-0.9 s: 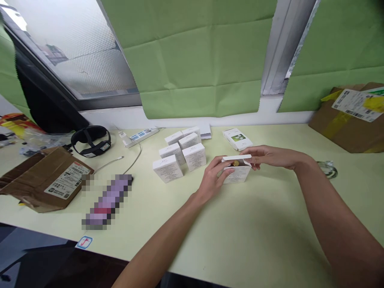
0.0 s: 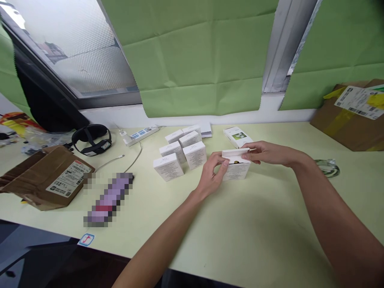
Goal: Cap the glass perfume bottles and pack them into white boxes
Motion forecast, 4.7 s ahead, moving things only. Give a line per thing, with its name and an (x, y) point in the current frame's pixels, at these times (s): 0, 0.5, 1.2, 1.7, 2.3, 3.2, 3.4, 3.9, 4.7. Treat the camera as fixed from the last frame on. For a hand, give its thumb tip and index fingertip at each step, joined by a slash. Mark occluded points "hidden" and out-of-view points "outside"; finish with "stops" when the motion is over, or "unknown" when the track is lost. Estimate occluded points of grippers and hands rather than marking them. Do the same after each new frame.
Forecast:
left hand: (228, 163)/(230, 166) (228, 160)/(228, 154) (230, 162)/(236, 160) (230, 162)/(237, 160) (231, 163)/(237, 162) (235, 172)/(242, 160) (234, 171)/(243, 161) (232, 171)/(237, 158) (233, 172)/(238, 161)
right hand: (244, 160)/(242, 161) (241, 157)/(233, 156) (241, 164)/(233, 158) (241, 164)/(234, 158) (241, 162)/(233, 161) (243, 160)/(233, 156) (243, 161)/(233, 156) (243, 160)/(233, 153) (242, 161)/(231, 153)

